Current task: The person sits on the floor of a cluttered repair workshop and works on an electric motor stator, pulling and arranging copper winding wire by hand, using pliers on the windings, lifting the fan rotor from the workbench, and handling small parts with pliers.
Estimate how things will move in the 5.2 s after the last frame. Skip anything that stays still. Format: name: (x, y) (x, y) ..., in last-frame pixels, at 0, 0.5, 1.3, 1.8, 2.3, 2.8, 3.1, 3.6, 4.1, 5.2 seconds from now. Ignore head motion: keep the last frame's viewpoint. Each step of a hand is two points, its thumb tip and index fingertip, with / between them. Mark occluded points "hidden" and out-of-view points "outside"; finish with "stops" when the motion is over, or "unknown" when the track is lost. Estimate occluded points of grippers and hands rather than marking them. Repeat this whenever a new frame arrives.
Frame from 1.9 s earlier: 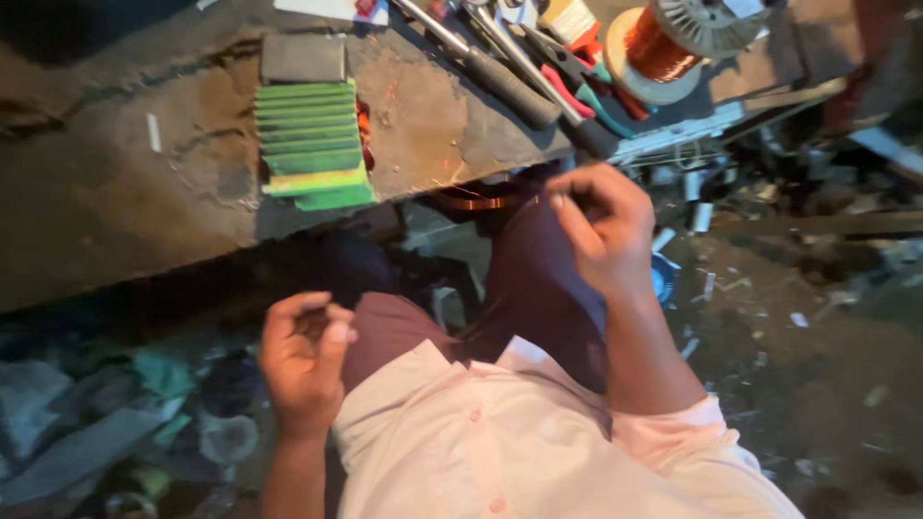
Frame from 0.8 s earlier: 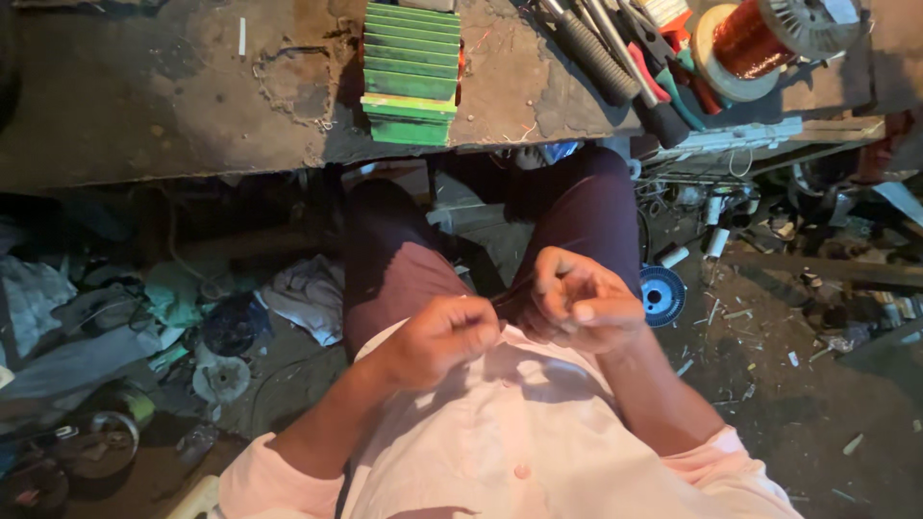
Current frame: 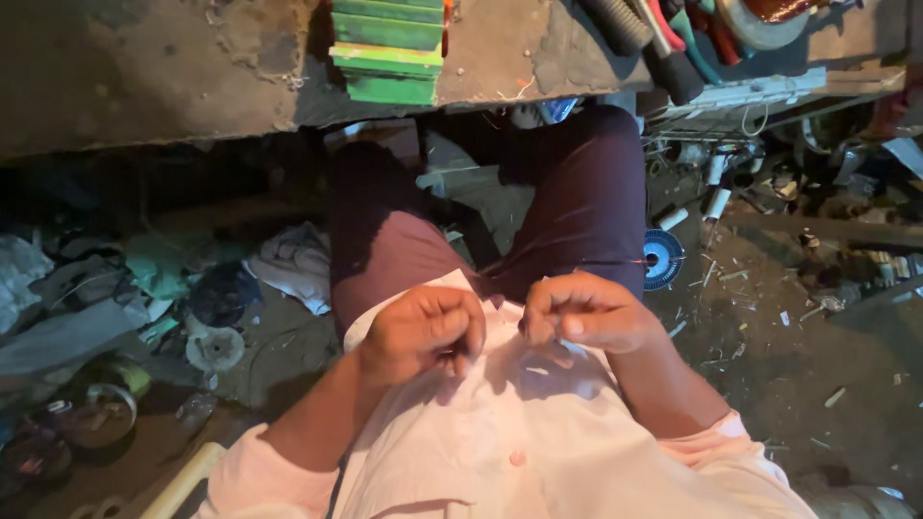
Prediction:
green finned motor stator: (389, 40) (389, 40) (389, 40) (389, 40) (389, 40) (392, 10) (402, 33) (399, 31) (382, 42) (432, 35)
thin copper wire coil: (503, 324) (506, 304) (506, 328) (495, 260) (505, 200) (511, 197) (508, 199) (515, 202) (507, 204) (517, 231)
left hand: (461, 314)/(470, 345) (452, 307)/(473, 324) (482, 334)/(497, 336) (462, 244)/(461, 193) (399, 58)/outside outside (421, 19)/(451, 17) (387, 23)/(387, 3) outside (483, 210)/(491, 237)
right hand: (576, 320)/(548, 343) (558, 297)/(535, 311) (546, 328)/(530, 324) (535, 251)/(521, 257) (536, 193)/(526, 197) (539, 192)/(528, 197) (534, 193)/(524, 199) (537, 194)/(526, 202) (532, 198)/(521, 203) (555, 205)/(539, 211)

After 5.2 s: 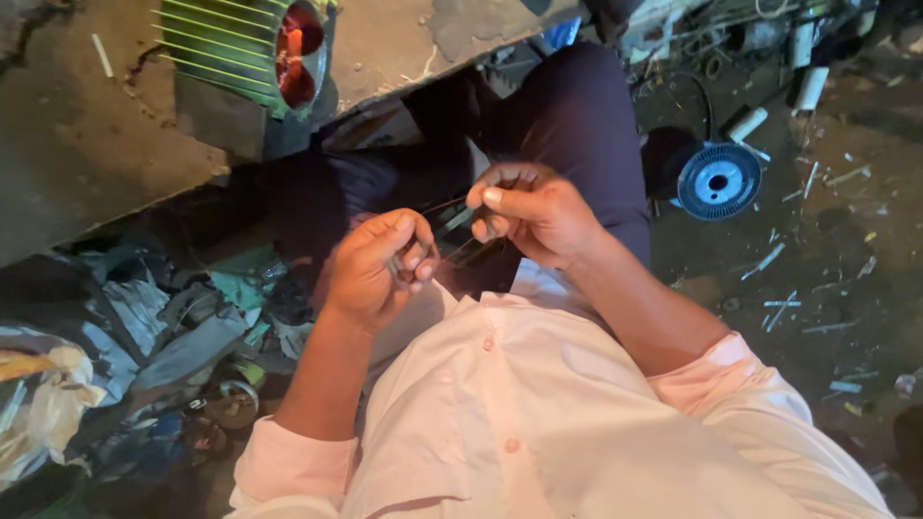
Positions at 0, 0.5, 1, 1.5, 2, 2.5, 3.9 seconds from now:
thin copper wire coil: (450, 231) (430, 215) (440, 202) (463, 231) (465, 236) (448, 212) (312, 75)
left hand: (403, 217)/(420, 243) (382, 198)/(400, 208) (389, 193)/(409, 203) (418, 233)/(443, 241) (420, 228)/(441, 241) (393, 199)/(420, 200) (230, 43)/outside
right hand: (488, 191)/(475, 201) (474, 196)/(459, 198) (494, 173)/(482, 172) (495, 189)/(485, 193) (493, 202)/(486, 212) (489, 185)/(482, 196) (349, 51)/(336, 58)

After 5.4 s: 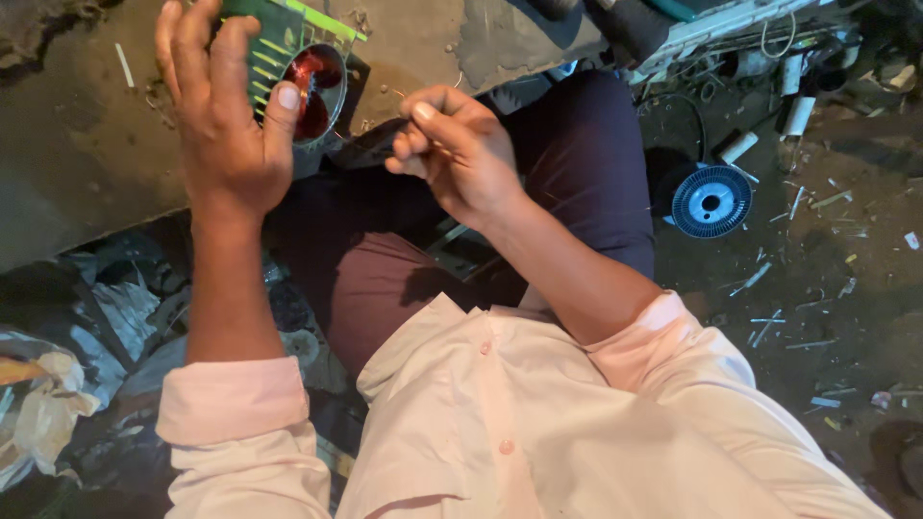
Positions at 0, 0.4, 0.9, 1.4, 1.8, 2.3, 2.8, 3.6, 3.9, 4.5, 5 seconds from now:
thin copper wire coil: (378, 118) (401, 148) (404, 176) (409, 177) (403, 160) (410, 170) (391, 139) (339, 102) (337, 103) (332, 105) (334, 110)
left hand: (292, 91)/(249, 35) (315, 96)/(270, 26) (366, 155)/(375, 162) (368, 149)/(374, 156) (384, 196)/(359, 105) (386, 206)/(386, 127) (337, 112)/(278, 17) (270, 43)/(263, 38) (259, 51)/(250, 38) (259, 54)/(255, 56) (268, 56)/(261, 50)
right hand: (425, 107)/(413, 110) (458, 130)/(447, 137) (455, 150)/(446, 154) (449, 167)/(440, 169) (448, 148)/(440, 152) (451, 153)/(442, 157) (436, 127)/(424, 129) (371, 91)/(358, 91) (366, 96)/(359, 87) (342, 92)/(336, 57) (345, 75)/(358, 86)

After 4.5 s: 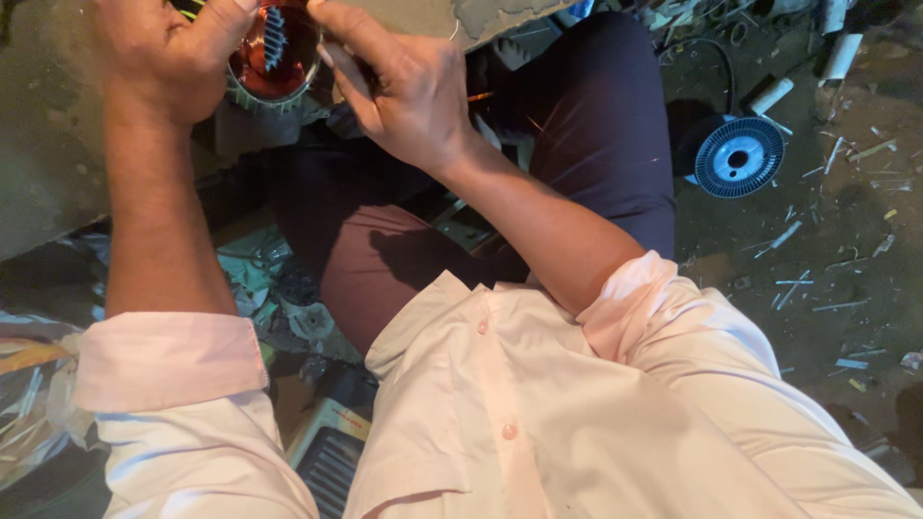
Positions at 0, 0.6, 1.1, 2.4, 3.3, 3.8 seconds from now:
thin copper wire coil: (317, 65) (322, 71) (308, 73) (289, 51) stops
right hand: (327, 49)/(317, 6) (330, 29)/(347, 41) (314, 28)/(335, 37) (327, 87)/(287, 61) (321, 80)/(291, 43) (326, 82)/(291, 42)

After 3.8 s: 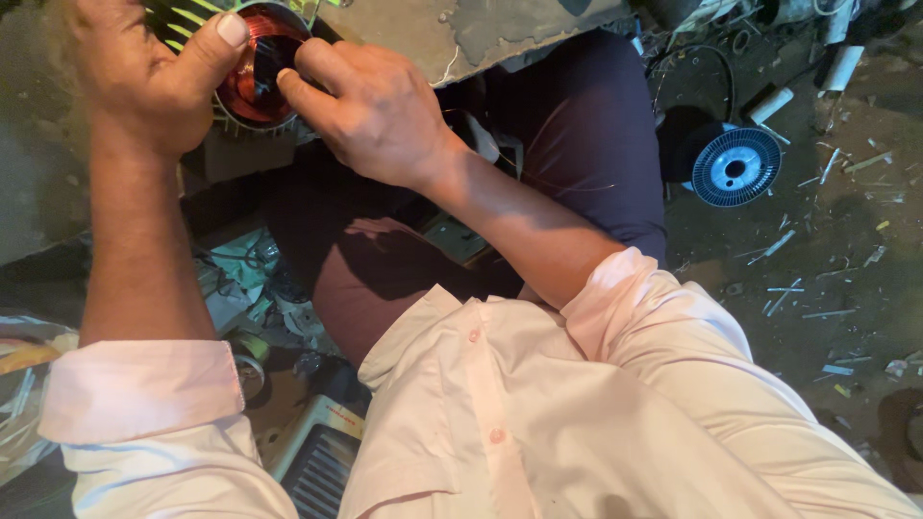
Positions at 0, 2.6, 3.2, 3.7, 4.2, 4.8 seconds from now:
thin copper wire coil: (277, 79) hidden hidden (326, 76) (312, 57) (307, 51)

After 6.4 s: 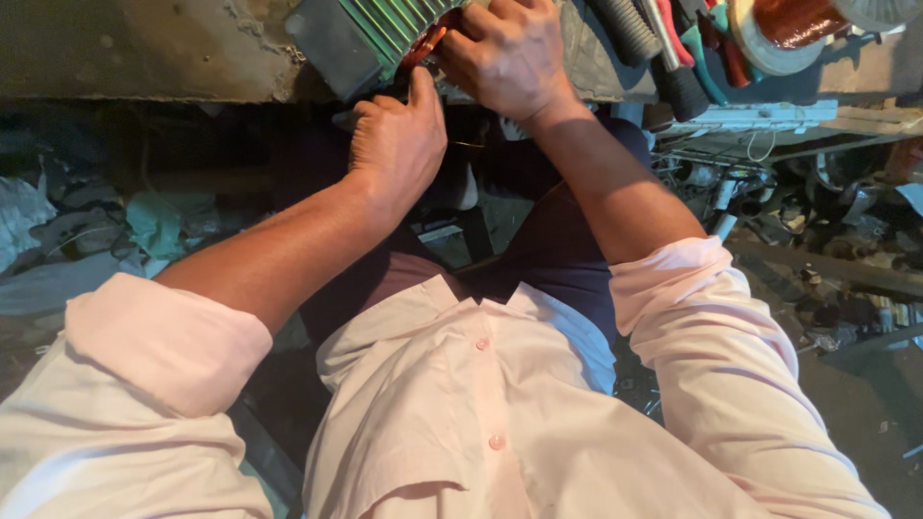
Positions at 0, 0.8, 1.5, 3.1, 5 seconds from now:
left hand: (413, 123)/(407, 80) (415, 117)/(405, 86) (434, 146)/(434, 117) (503, 135)/(454, 63) unknown
right hand: (443, 56)/(447, 43) (454, 78)/(461, 43) (480, 89)/(458, 45) (510, 176)/(538, 97) (465, 147)/(449, 92)

